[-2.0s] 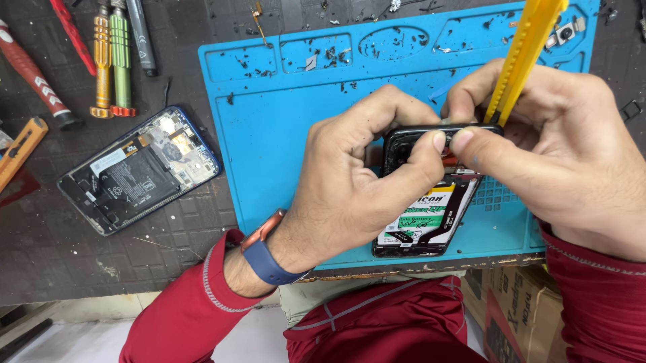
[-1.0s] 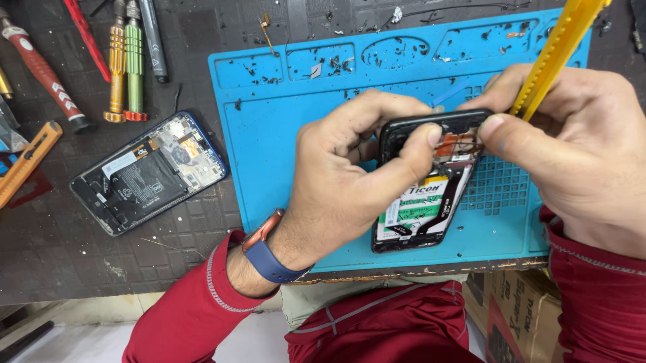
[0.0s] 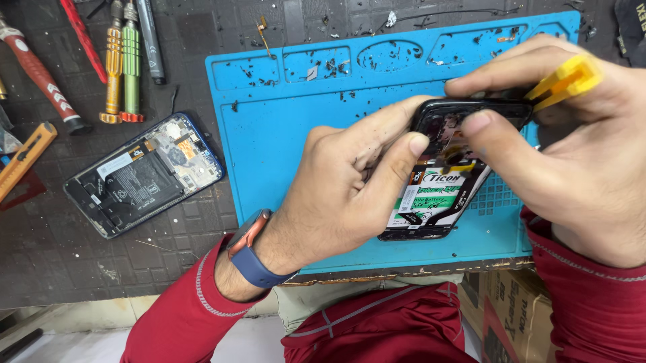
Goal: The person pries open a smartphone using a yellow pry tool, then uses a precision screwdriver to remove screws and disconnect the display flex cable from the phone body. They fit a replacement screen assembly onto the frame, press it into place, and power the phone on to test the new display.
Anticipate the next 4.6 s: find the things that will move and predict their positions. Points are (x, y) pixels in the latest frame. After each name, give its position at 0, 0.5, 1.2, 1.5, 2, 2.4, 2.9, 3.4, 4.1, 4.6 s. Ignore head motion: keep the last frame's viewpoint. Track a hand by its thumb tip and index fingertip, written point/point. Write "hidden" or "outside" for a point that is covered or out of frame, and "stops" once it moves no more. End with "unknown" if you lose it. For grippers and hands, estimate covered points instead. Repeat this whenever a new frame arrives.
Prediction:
opened black smartphone with white-green battery: (446, 175) (456, 183) (446, 190) (442, 193) (445, 179) (446, 182) (444, 186) (442, 187) (438, 189) (443, 181)
yellow utility knife pry tool: (560, 86) (573, 60) (542, 87) (528, 94) (537, 60) (543, 64) (538, 74) (534, 78) (520, 75) (544, 65)
left hand: (419, 143)/(432, 97) (432, 161)/(446, 105) (416, 150)/(426, 125) (409, 157)/(413, 136) (407, 143)/(415, 116) (413, 153)/(415, 133) (408, 159)/(410, 145) (409, 148)/(412, 131) (412, 150)/(403, 139) (420, 162)/(419, 135)
right hand: (470, 116)/(466, 83) (472, 121)/(477, 103) (453, 141)/(453, 124) (447, 148)/(448, 127) (457, 117)/(457, 99) (458, 123)/(456, 108) (451, 133)/(454, 118) (451, 132)/(450, 117) (449, 134)/(444, 124) (458, 121)/(458, 106)

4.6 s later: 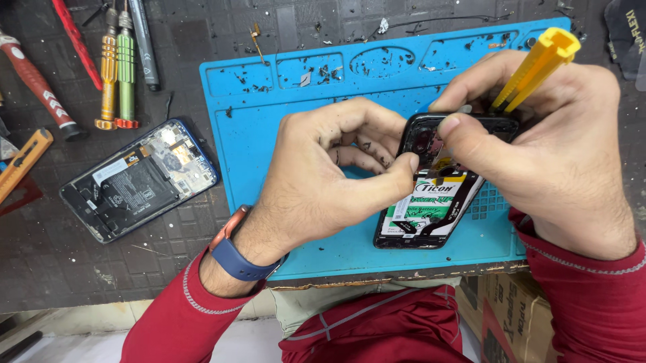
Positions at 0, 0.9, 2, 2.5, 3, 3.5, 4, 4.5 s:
opened black smartphone with white-green battery: (436, 186) (439, 180) (430, 166) (433, 180) (428, 185) (425, 197) (425, 187) (422, 190)
yellow utility knife pry tool: (534, 72) (550, 58) (540, 42) (528, 57) (511, 60) (506, 70) (527, 52) (508, 57)
left hand: (413, 167)/(413, 140) (415, 159)/(414, 126) (421, 158)/(431, 112) (429, 170)/(432, 135) (428, 174)/(434, 146) (428, 184)/(433, 156) (420, 171)/(426, 141) (418, 172)/(423, 144)
right hand: (451, 126)/(451, 111) (455, 115)/(454, 99) (472, 100)/(469, 70) (445, 140)/(447, 91) (441, 151)/(444, 111) (440, 160)/(440, 126) (448, 149)/(438, 102) (440, 157)/(434, 116)

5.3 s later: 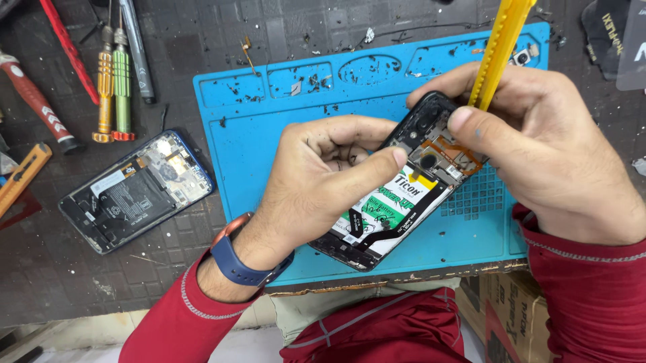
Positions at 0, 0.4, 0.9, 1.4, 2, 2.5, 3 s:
opened black smartphone with white-green battery: (404, 184) (427, 193) (415, 203) (414, 206) (419, 209) (416, 202) (410, 192)
yellow utility knife pry tool: (499, 50) (515, 52) (497, 83) (489, 88) (504, 87) (515, 83) (519, 68)
left hand: (397, 157)/(405, 135) (397, 172)/(398, 149) (393, 153)/(387, 135) (391, 156)/(390, 142) (408, 167)/(402, 146) (413, 164)/(405, 141) (402, 152)/(394, 128)
right hand: (452, 121)/(428, 102) (441, 129)/(440, 101) (423, 156)/(415, 128) (421, 159)/(411, 134) (437, 151)/(425, 139) (441, 137)/(429, 126) (451, 138)/(438, 108)

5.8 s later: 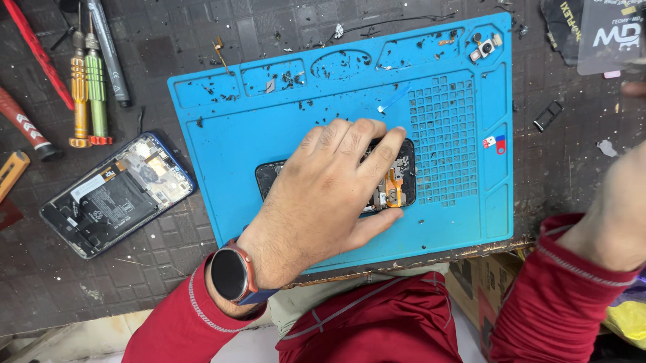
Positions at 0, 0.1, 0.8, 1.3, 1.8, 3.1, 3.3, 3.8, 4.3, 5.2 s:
pink precision screwdriver: hidden (620, 80) (587, 117) (492, 68) (423, 66) (500, 161) (500, 163) (466, 218) (471, 210) (474, 205)
left hand: (394, 215)/(395, 132) (395, 216)/(398, 130) (408, 212)/(393, 134) (361, 224)/(313, 160) (350, 215)/(297, 174) (386, 234)/(406, 172) (386, 232)/(407, 172) (382, 225)/(406, 171) stops

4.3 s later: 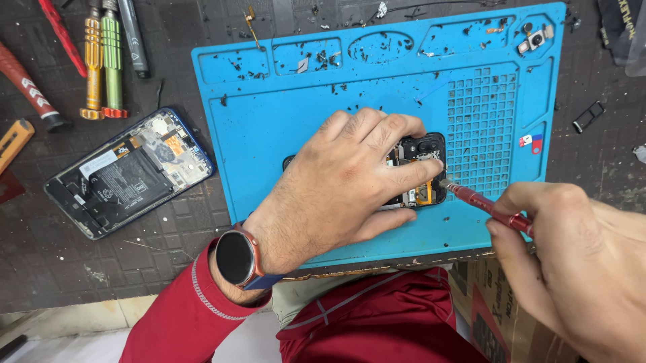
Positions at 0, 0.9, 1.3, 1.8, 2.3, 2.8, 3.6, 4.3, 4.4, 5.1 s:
pink precision screwdriver: (497, 210) (497, 205) (498, 201) (492, 111) (448, 76) (544, 162) (519, 170) (523, 171) (523, 171) (533, 191)
left hand: (405, 219)/(436, 168) (405, 220)/(434, 167) (406, 217)/(440, 161) (336, 126)/(329, 98) (356, 145)/(338, 107) (425, 198)/(420, 159) (413, 230)/(439, 188) (418, 222)/(431, 198) stops
right hand: (492, 228)/(509, 204) (483, 218)/(539, 224) (461, 206)/(511, 182) (464, 100)/(537, 98) (423, 80)/(486, 49) (514, 160)/(602, 129) (487, 163)/(572, 138) (492, 161)/(577, 142) (492, 162)/(579, 143) (488, 187)/(600, 180)

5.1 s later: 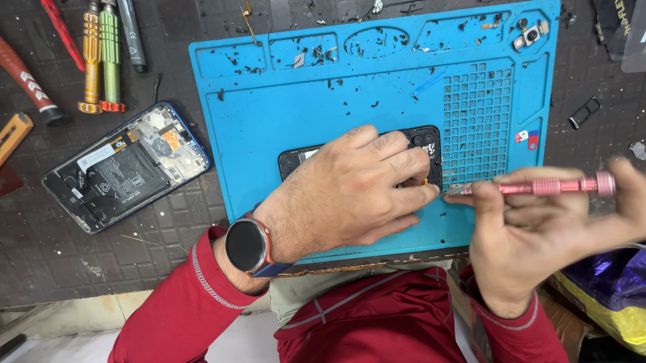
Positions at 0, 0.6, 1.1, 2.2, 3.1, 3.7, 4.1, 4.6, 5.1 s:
pink precision screwdriver: (530, 188) (492, 231) (501, 223) (480, 226) (481, 226) (529, 211) (438, 88) (482, 90) (531, 121)
left hand: (414, 220)/(426, 193) (407, 211)/(425, 187) (396, 226)/(416, 136) outside outside (369, 205)/(344, 127) (360, 212)/(336, 136) (361, 211)/(335, 139) (353, 205)/(326, 134)
right hand: (486, 184)/(597, 176) (483, 230)/(503, 221) (473, 226)/(527, 233) (474, 221)/(519, 241) (464, 219)/(520, 248) (474, 202)/(521, 190) (411, 99)/(488, 64) (450, 102)/(566, 53) (488, 141)/(628, 86)

